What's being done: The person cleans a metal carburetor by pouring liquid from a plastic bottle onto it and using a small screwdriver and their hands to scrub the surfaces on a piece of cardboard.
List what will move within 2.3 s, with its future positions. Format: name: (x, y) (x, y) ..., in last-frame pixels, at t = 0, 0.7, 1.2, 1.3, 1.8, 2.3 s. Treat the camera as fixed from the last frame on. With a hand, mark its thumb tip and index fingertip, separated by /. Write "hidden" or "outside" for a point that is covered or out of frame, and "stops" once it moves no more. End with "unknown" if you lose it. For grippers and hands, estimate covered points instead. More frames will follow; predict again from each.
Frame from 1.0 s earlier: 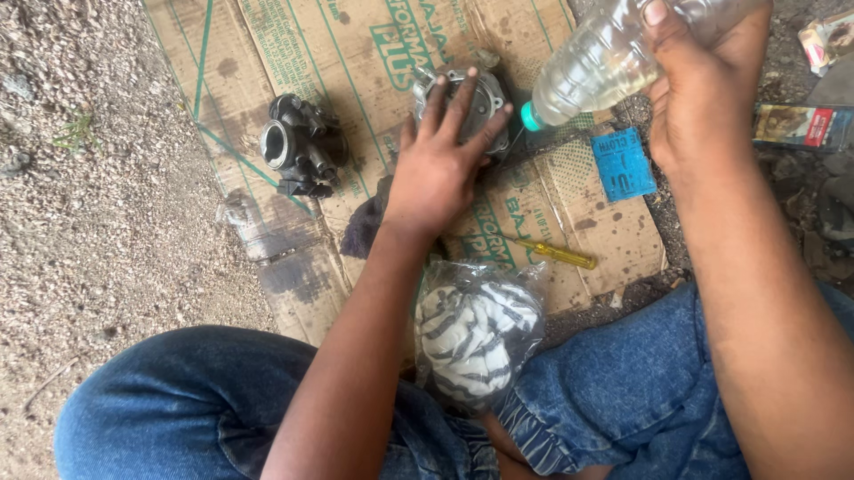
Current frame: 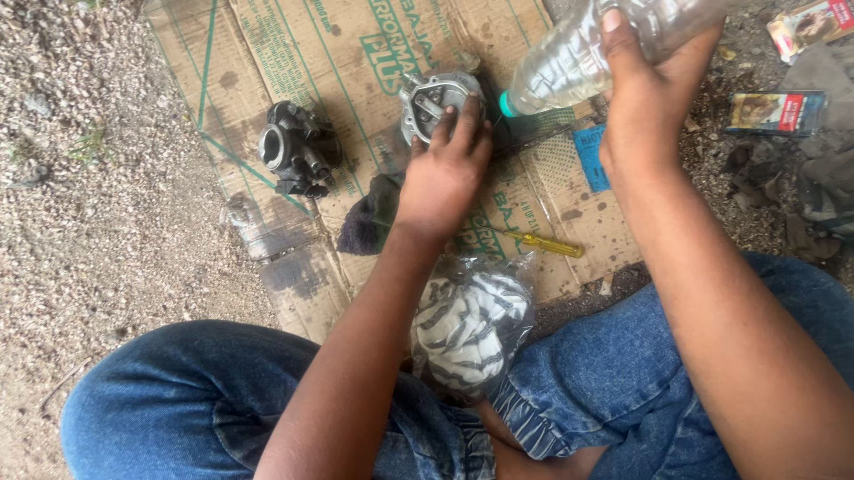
left hand: (473, 161)/(483, 125) (445, 192)/(484, 140) (447, 204)/(465, 159) (448, 202)/(457, 166) (446, 202)/(470, 157) (451, 192)/(488, 130)
right hand: (610, 28)/outside (630, 26)/outside (613, 53)/(664, 26) (610, 53)/(665, 25) (611, 51)/(669, 23) (628, 9)/outside

